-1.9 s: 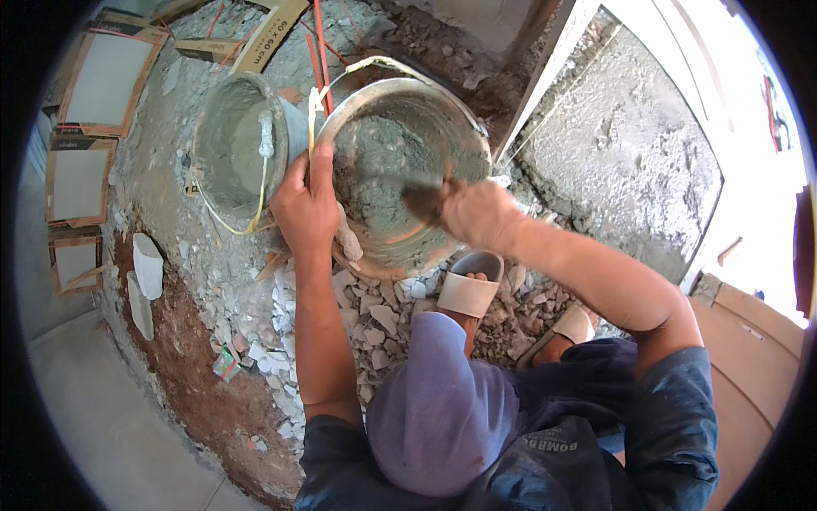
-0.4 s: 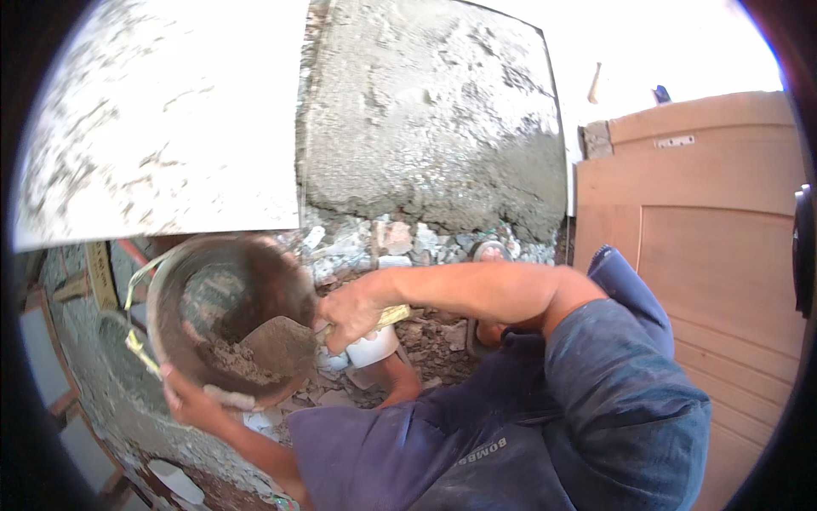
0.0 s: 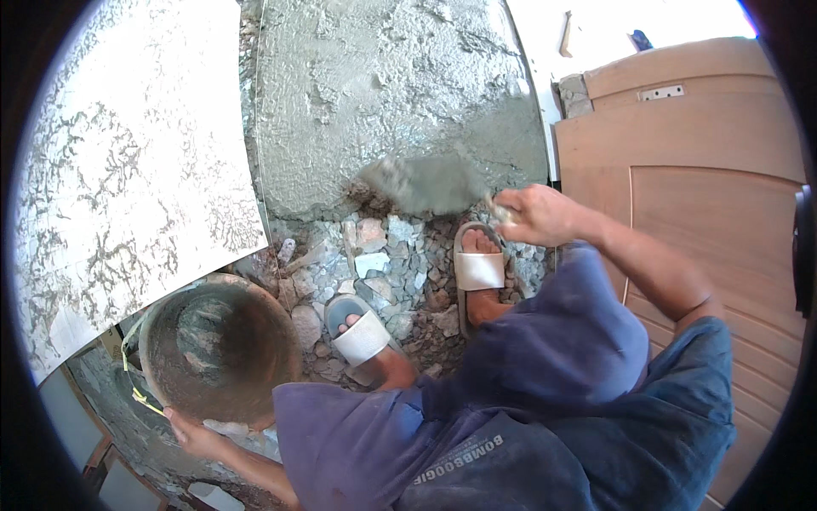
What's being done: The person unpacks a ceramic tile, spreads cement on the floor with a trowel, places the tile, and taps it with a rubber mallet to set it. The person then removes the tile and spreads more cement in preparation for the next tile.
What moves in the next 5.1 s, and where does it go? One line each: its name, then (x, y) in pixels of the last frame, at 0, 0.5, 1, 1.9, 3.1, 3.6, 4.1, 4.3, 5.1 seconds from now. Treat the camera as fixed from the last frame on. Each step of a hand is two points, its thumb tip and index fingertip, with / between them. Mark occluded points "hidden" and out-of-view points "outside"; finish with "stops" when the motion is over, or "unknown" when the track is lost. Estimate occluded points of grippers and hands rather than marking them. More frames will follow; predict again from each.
steel trowel with wooden handle: (453, 188) (423, 147) (455, 78) (393, 33) (218, 357) (252, 336) (259, 352) (262, 367) (521, 32)
large mortar bucket with yellow handle: (220, 353) (220, 360) (218, 377) (223, 390) (222, 338) (222, 338) (231, 334) (226, 345) (224, 238)
left hand: (164, 410)/(170, 408) (167, 417)/(172, 414) (164, 426)/(170, 426) (169, 448)/(190, 450) (155, 378)/(159, 373) (156, 374)/(158, 368) (174, 384)/(178, 374) (168, 398)/(170, 390) (107, 337)/(95, 298)
right hand: (497, 231)/(499, 212) (457, 153)/(470, 152) (484, 88)/(499, 101) (427, 49)/(426, 49) (258, 341)/(229, 336) (296, 328)/(280, 320) (298, 361)/(296, 346) (299, 367)/(298, 340) (525, 60)/(527, 64)

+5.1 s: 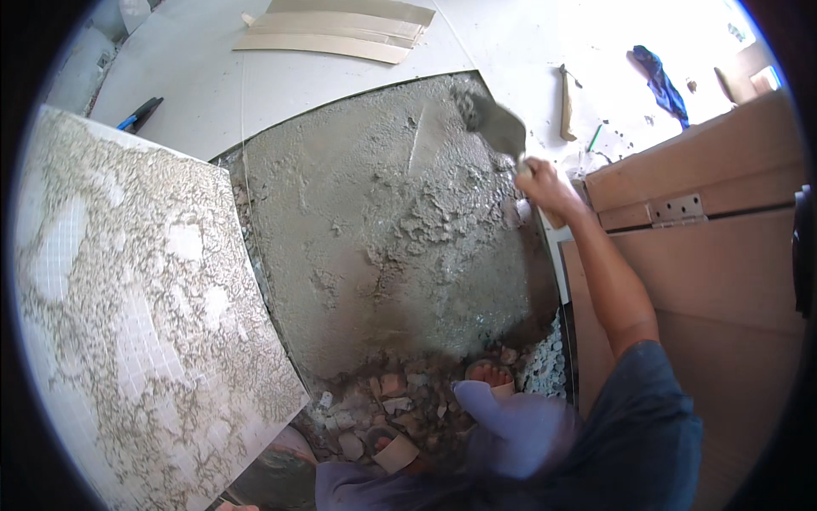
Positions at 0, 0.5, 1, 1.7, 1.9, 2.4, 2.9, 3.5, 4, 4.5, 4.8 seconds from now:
steel trowel with wooden handle: (508, 141) (483, 115) (419, 119) (429, 124) (371, 146) (423, 111) (427, 109) (452, 110) (491, 107) (489, 105) (489, 115)
large mortar bucket with yellow handle: (274, 474) (290, 412) hidden hidden hidden hidden hidden hidden hidden hidden hidden
left hand: outside/(220, 507) (261, 499)/(255, 469) (288, 439)/(309, 409) (276, 455)/(302, 433) (284, 452)/(313, 434) (289, 461)/(314, 438) (311, 462)/(310, 433) (334, 438)/(337, 410) (332, 444)/(334, 417) stops
right hand: (518, 179)/(523, 178) (493, 127)/(494, 140) (416, 148)/(426, 142) (428, 134)/(429, 149) (390, 162)/(397, 174) (438, 124)/(450, 131) (442, 115)/(461, 127) (477, 120)/(487, 124) (502, 120)/(513, 129) (501, 116)/(507, 134) (499, 123)/(503, 144)

